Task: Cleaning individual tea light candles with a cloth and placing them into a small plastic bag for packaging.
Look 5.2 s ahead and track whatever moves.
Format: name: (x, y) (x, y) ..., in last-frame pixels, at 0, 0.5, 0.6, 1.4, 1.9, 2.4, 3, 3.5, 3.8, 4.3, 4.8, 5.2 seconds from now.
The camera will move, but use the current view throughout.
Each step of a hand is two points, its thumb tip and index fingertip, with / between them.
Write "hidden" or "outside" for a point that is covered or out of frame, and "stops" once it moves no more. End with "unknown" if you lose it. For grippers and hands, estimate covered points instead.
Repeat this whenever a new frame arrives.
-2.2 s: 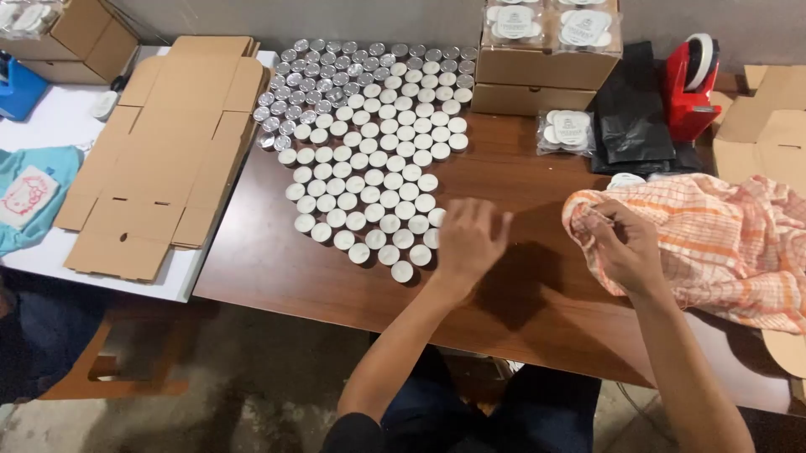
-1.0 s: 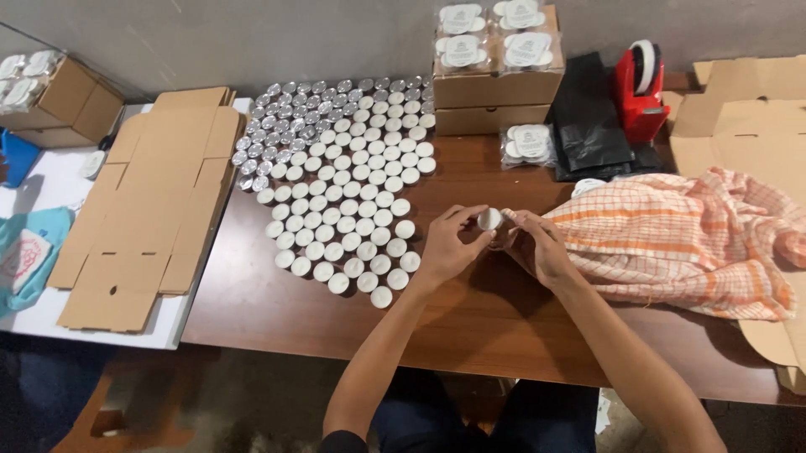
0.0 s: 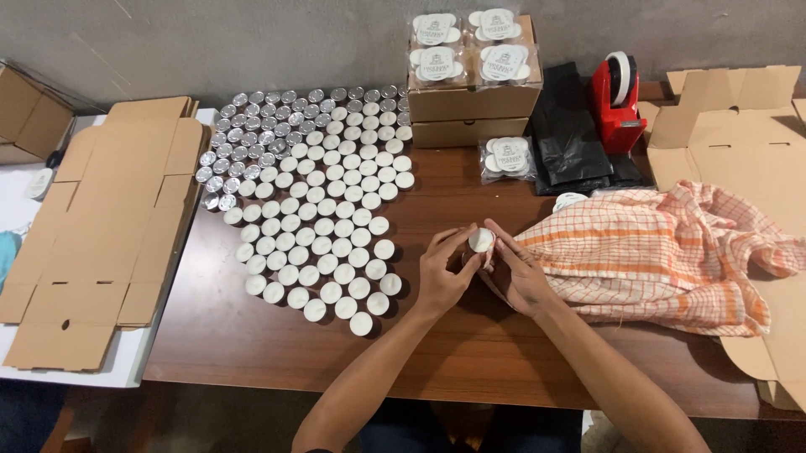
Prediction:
right hand: (499, 244)/(489, 227) (496, 244)/(490, 233) (497, 244)/(490, 231) (496, 254)/(498, 250) (496, 252)/(491, 232) (497, 255)/(490, 239) (502, 251)/(494, 232) (499, 254)/(489, 233) (503, 254)/(495, 236) (498, 251)/(494, 232) (495, 250)/(492, 236) (490, 257)/(488, 235)

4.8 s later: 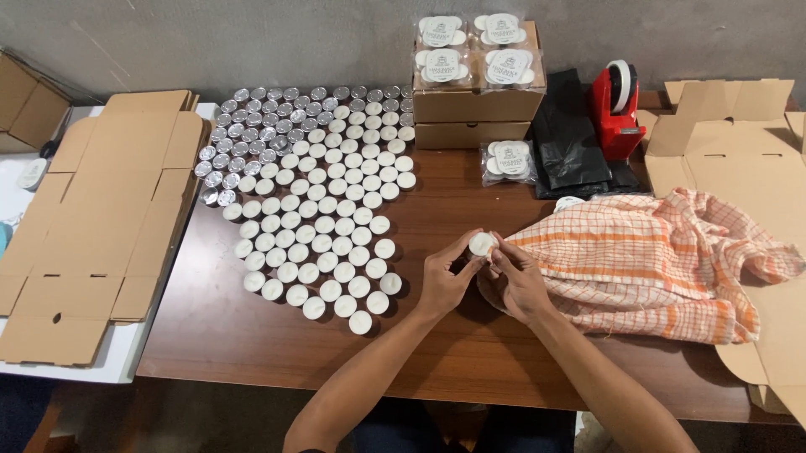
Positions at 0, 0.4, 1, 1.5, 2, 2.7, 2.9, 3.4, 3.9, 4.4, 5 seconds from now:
white tea light candle: (482, 244) (482, 246) (483, 246) (486, 248) (484, 247) (482, 246) (483, 247) (486, 252) (487, 251) (483, 248) (464, 210)
left hand: (487, 257)/(478, 228) (487, 259)/(477, 228) (488, 260)/(479, 230) (492, 262)/(482, 232) (486, 258)/(478, 229) (489, 261)/(479, 232) (487, 260)/(478, 232) (491, 267)/(483, 236) (491, 264)/(483, 233) (486, 262)/(478, 232) (475, 222)/(453, 201)
right hand: (495, 251)/(492, 237) (491, 257)/(489, 236) (495, 255)/(490, 235) (502, 256)/(497, 237) (494, 256)/(492, 236) (495, 252)/(492, 232) (491, 256)/(489, 230) (495, 263)/(489, 237) (501, 260)/(499, 248) (493, 256)/(491, 240) (480, 258)/(484, 256)

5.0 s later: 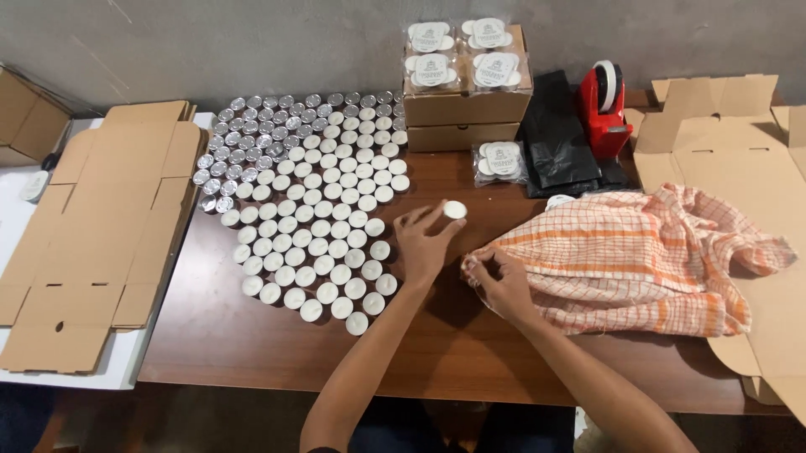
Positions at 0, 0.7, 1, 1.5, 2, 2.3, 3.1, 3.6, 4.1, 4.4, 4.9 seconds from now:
white tea light candle: (455, 210) (503, 209) stops
white tea light candle: (379, 250) (379, 250) (382, 250) (388, 250) (477, 246) (478, 243) (469, 248) (478, 256) (480, 257) (473, 253) (472, 252)
left hand: (466, 222)/(445, 202) (507, 226)/(481, 194) (429, 235)/(408, 227) (397, 257)/(378, 249) (478, 262)/(477, 232) (481, 256)/(476, 229) (474, 262)/(465, 236) (481, 271)/(471, 243) (486, 269)/(477, 242) (476, 264)/(467, 235) (477, 265)/(468, 238)
right hand: (472, 257)/(475, 255) (484, 255)/(485, 251) (486, 252)/(486, 251) (484, 252)/(484, 250) (488, 250)/(484, 228) (491, 256)/(486, 229) (486, 255)/(484, 246) (488, 266)/(485, 249) (496, 259)/(488, 244) (490, 260)/(487, 254) (482, 264)/(478, 242)

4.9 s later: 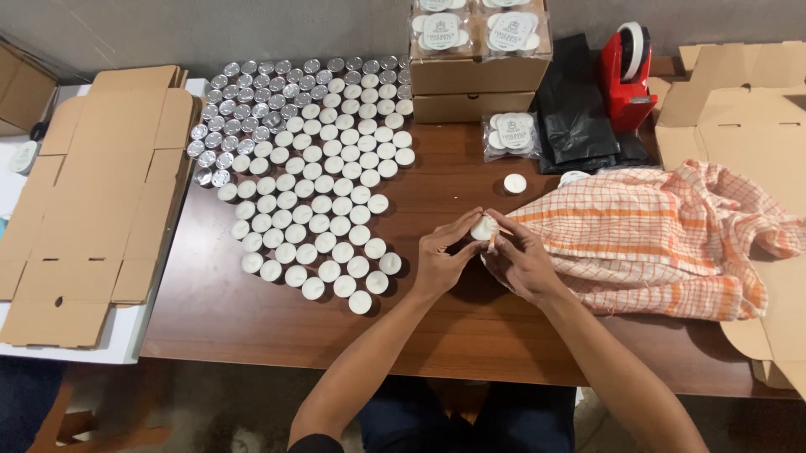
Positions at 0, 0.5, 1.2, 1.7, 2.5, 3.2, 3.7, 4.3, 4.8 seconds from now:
white tea light candle: (484, 228) (482, 227) (480, 224) (480, 225) (479, 228) (480, 229) (479, 229) (480, 221) (485, 192)
left hand: (488, 242)/(479, 213) (487, 240)/(477, 210) (482, 236)/(475, 208) (481, 238)/(474, 210) (481, 240)/(474, 211) (478, 241)/(474, 212) (478, 240)/(475, 212) (486, 234)/(474, 208) (492, 208)/(478, 186)
right hand: (493, 240)/(489, 218) (498, 232)/(495, 222) (493, 231)/(490, 218) (493, 230)/(491, 218) (489, 235)/(486, 215) (488, 235)/(485, 214) (491, 231)/(489, 220) (504, 225)/(506, 219) (502, 229)/(502, 221)

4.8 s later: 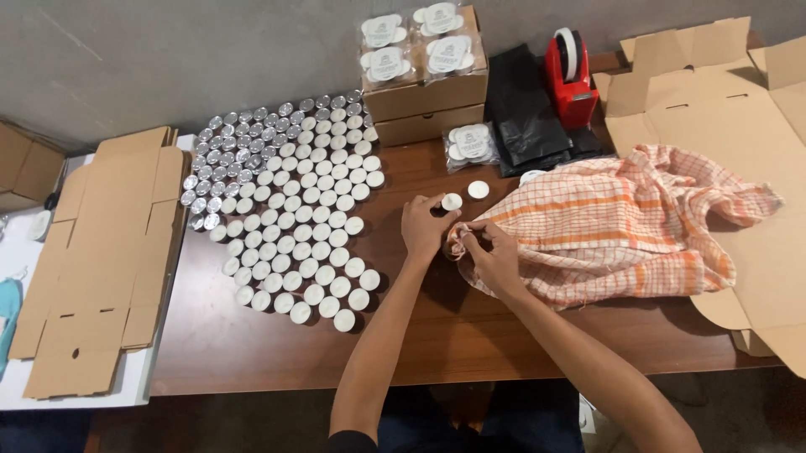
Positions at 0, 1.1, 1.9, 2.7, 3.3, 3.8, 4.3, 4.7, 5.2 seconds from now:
orange and white checked cloth: (611, 229) (607, 233) (604, 233) (593, 226) (597, 222) (602, 225) (594, 224) stops
white tea light candle: (354, 225) (356, 226) (443, 235) (446, 237) (447, 234) (446, 236) stops
left hand: (460, 215)/(445, 197) (362, 236)/(349, 220) (445, 248)/(442, 223) (449, 251)/(442, 223) (450, 245)/(438, 223) (449, 247)/(438, 226) stops
right hand: (464, 233)/(464, 226) (466, 232)/(466, 228) (453, 245)/(446, 221) (457, 242)/(448, 222) (464, 242)/(454, 225) (466, 237)/(463, 236) (455, 239)/(446, 224) stops

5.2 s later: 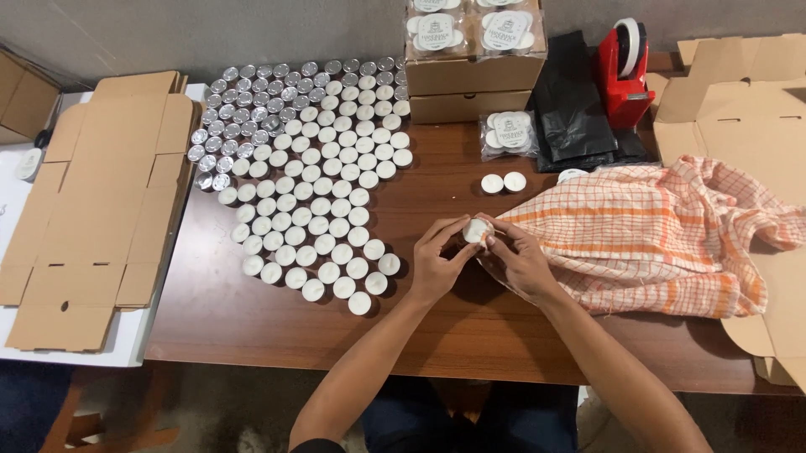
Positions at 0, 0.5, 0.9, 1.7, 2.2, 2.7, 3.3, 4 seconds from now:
right hand: (487, 238)/(479, 219) (503, 231)/(491, 222) (495, 238)/(485, 223) (490, 238)/(483, 223) stops

